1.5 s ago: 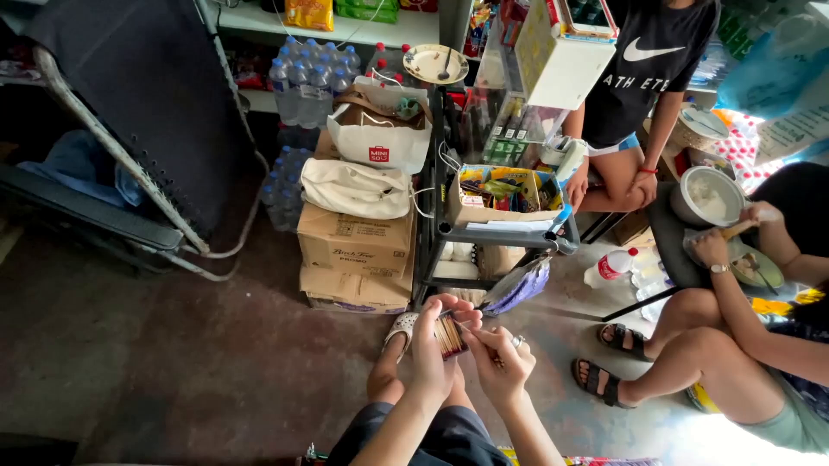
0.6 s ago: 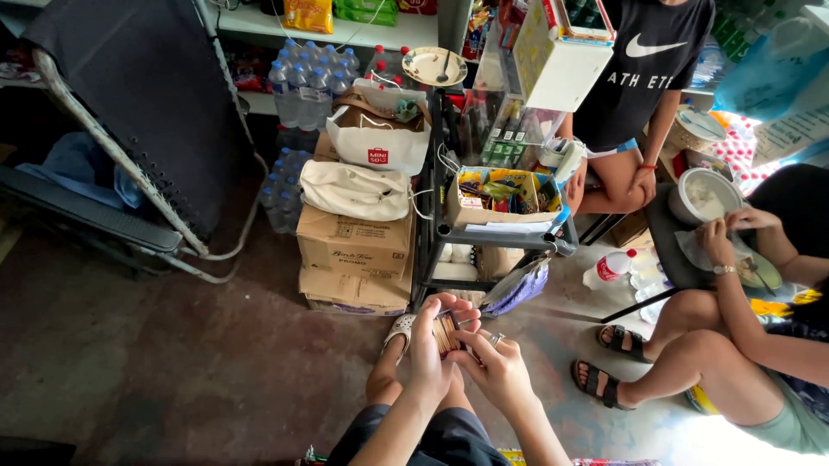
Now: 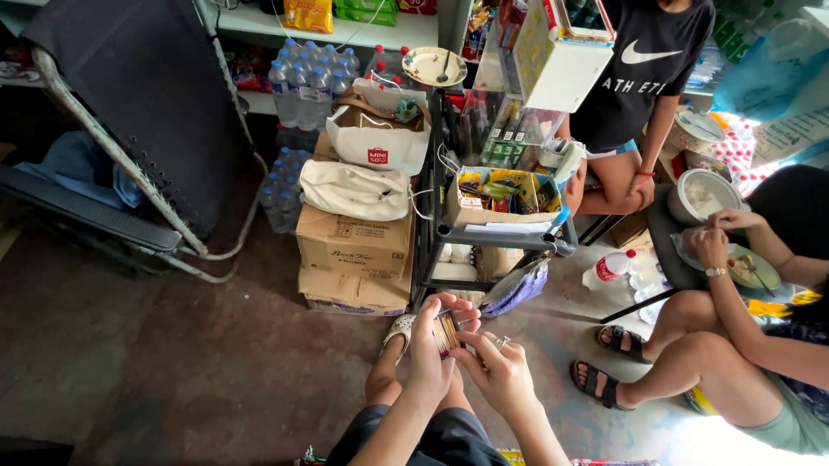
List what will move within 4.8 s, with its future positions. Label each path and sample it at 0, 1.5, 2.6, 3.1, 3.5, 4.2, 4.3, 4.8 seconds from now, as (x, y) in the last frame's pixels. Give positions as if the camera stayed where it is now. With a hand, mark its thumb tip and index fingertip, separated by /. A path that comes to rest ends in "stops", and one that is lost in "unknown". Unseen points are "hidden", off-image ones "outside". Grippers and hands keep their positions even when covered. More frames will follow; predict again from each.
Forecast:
open matchbox tray with matches: (444, 334) (457, 346) (451, 336) (452, 336) (454, 342) (470, 355) (470, 355) (463, 351)
left hand: (437, 303)/(452, 306) (474, 315)/(472, 321) (446, 300)/(460, 306) (446, 300)/(461, 305) (459, 306)/(462, 320) (501, 336)/(493, 340) (496, 334)/(493, 339) (483, 323)/(482, 328)
right hand: (455, 352)/(461, 340) (505, 298)/(504, 312) (455, 362)/(463, 347) (452, 363)/(456, 340) (520, 314)/(508, 333) (527, 299)/(515, 306) (526, 297)/(516, 303) (529, 295)/(531, 308)

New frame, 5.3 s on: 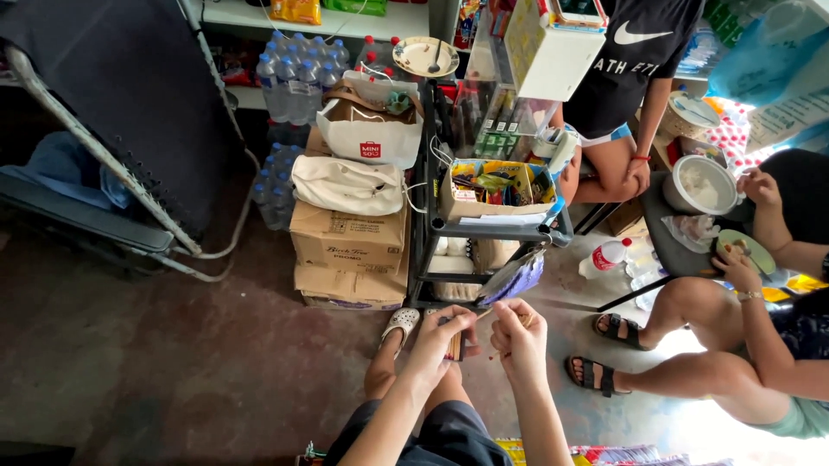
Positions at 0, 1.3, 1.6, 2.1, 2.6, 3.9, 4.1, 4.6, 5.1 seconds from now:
open matchbox tray with matches: (455, 344) (450, 334) (451, 334) (455, 336) (470, 355) (451, 337) (452, 338) (452, 338) (466, 351)
small bunch of matchsticks: (496, 355) hidden hidden hidden (503, 329) hidden hidden hidden (500, 325)
left hand: (474, 313)/(473, 321) (449, 305)/(462, 308) (453, 301)/(465, 307) (460, 305)/(468, 308) (493, 334)/(490, 335) (448, 299)/(466, 305) (448, 299)/(466, 304) (450, 301)/(467, 305) (494, 329)/(486, 331)
right hand: (498, 305)/(499, 315) (461, 356)/(460, 332) (461, 358)/(458, 333) (519, 313)/(509, 330) (544, 279)/(525, 289) (458, 353)/(462, 342) (459, 363)/(466, 345) (481, 346)/(467, 341) (536, 282)/(519, 292)

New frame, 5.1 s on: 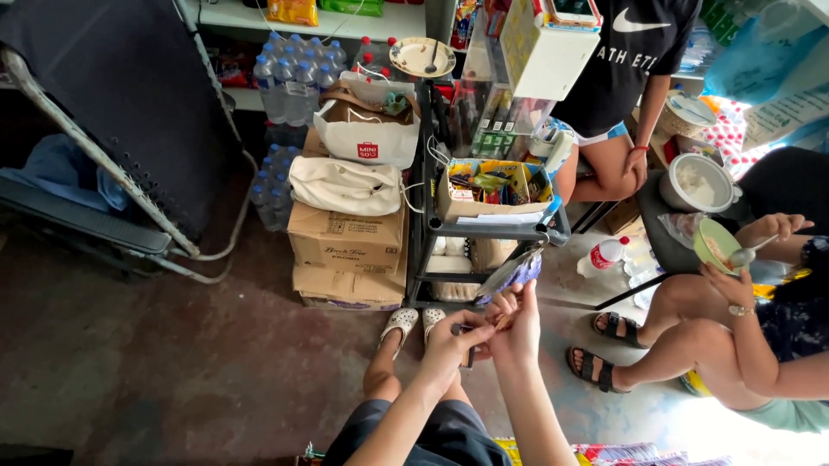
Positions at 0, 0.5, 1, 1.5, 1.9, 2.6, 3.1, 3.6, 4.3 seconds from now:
open matchbox tray with matches: (465, 348) (456, 335) (457, 334) (450, 334) (449, 345) (442, 334) stops
small bunch of matchsticks: (499, 322) (493, 326) (492, 325) (518, 320) (522, 315) hidden hidden hidden hidden
left hand: (493, 326)/(485, 329) (486, 330)/(481, 332) (481, 329)/(479, 332) (477, 331)/(477, 335) (476, 330)/(477, 337) (432, 295)/(461, 301) stops
right hand: (535, 280)/(518, 289) (520, 280)/(505, 291) (522, 280)/(506, 288) (545, 267)/(529, 280) (487, 302)/(495, 313) (455, 344)/(459, 343) (447, 354)/(446, 338) (448, 355)/(448, 332) (447, 350)/(451, 331)

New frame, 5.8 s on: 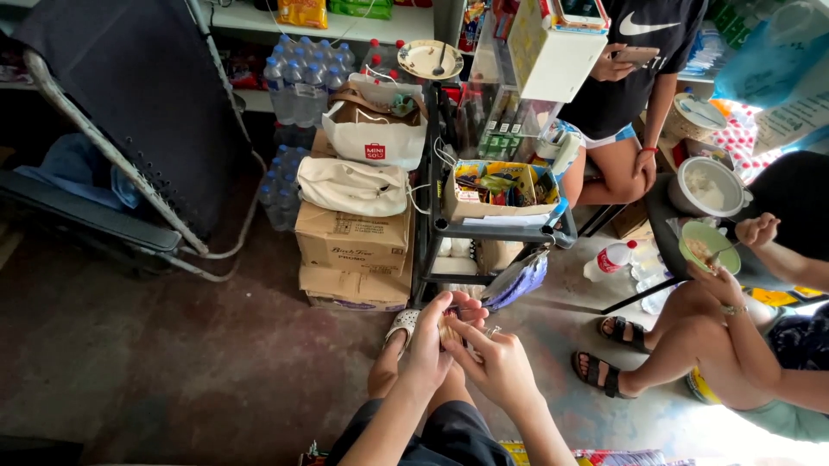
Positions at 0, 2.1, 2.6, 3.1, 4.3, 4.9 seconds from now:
open matchbox tray with matches: (449, 329) (435, 317) (443, 292) (441, 267) (464, 324) (451, 318)
left hand: (449, 296)/(465, 301) (434, 281)/(451, 287) (445, 253)/(464, 259) (438, 228)/(456, 231) (497, 315)/(493, 313) (471, 311)/(474, 314)

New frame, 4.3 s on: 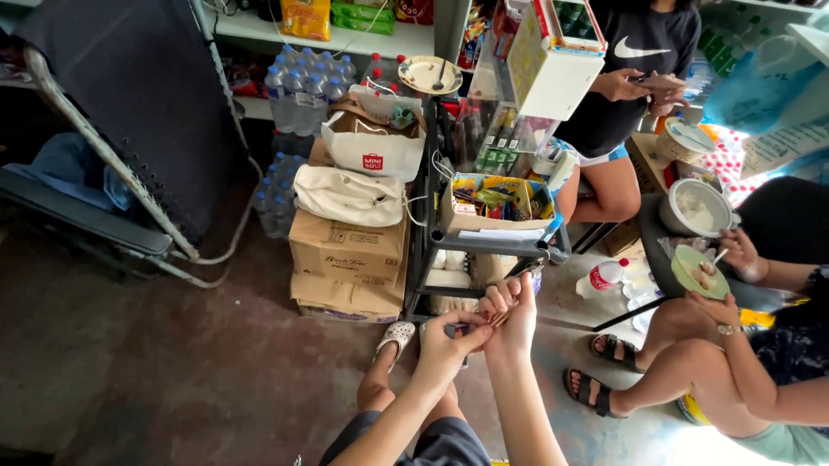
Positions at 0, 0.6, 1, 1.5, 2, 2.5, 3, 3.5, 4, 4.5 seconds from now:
open matchbox tray with matches: (457, 335) (445, 328) (432, 323) (434, 324) (437, 334) (432, 324) stops
small bunch of matchsticks: (499, 318) (501, 309) (514, 316) (498, 335) hidden hidden hidden hidden hidden hidden
single matchstick: hidden (477, 313) (466, 300) (462, 300) (469, 311) hidden hidden hidden hidden hidden
left hand: (491, 327)/(487, 325) (465, 322)/(468, 325) (452, 309)/(455, 313) (451, 306)/(452, 311) (455, 310)/(456, 317) (419, 289)/(441, 297) stops
right hand: (527, 271)/(516, 293) (521, 263)/(519, 286) (521, 269)/(524, 290) (513, 301)/(506, 314) (491, 290)/(493, 324) (466, 329)/(461, 336) (439, 343)/(444, 334) (451, 349)/(439, 340) (451, 348)/(439, 339) (444, 339)/(435, 330)

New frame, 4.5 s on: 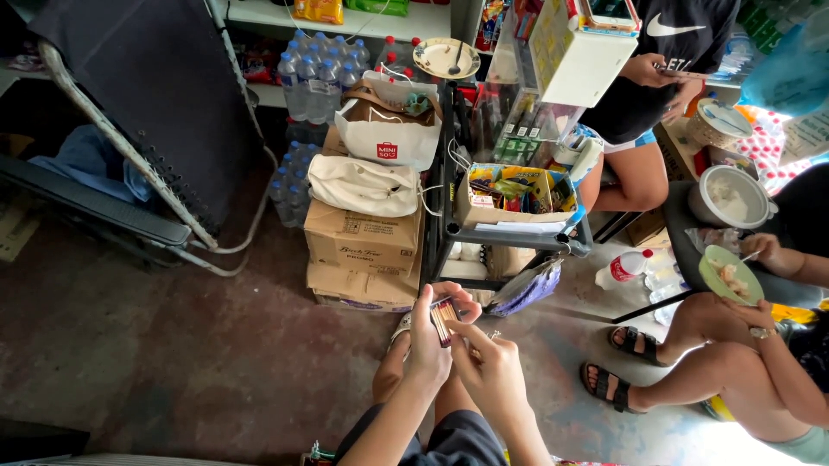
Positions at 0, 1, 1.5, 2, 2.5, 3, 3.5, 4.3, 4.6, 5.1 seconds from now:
open matchbox tray with matches: (444, 322) (447, 322) (445, 319) (445, 319) (463, 335) (463, 328) (459, 331) (450, 323) stops
left hand: (428, 287)/(457, 293) (428, 285)/(457, 290) (428, 283)/(456, 289) (428, 283)/(454, 288) (483, 306)/(479, 314) (495, 316)/(489, 318) (481, 305)/(479, 313) (436, 281)/(467, 295) (439, 282)/(472, 297) (444, 278)/(476, 297)
right hand: (458, 340)/(449, 331) (467, 346)/(452, 341) (469, 341)/(454, 336) (475, 338)/(458, 333) (522, 271)/(523, 283) (523, 270)/(519, 284) (526, 271)/(527, 287) (491, 327)/(487, 330) (469, 328)/(465, 333) (465, 339)/(460, 336)

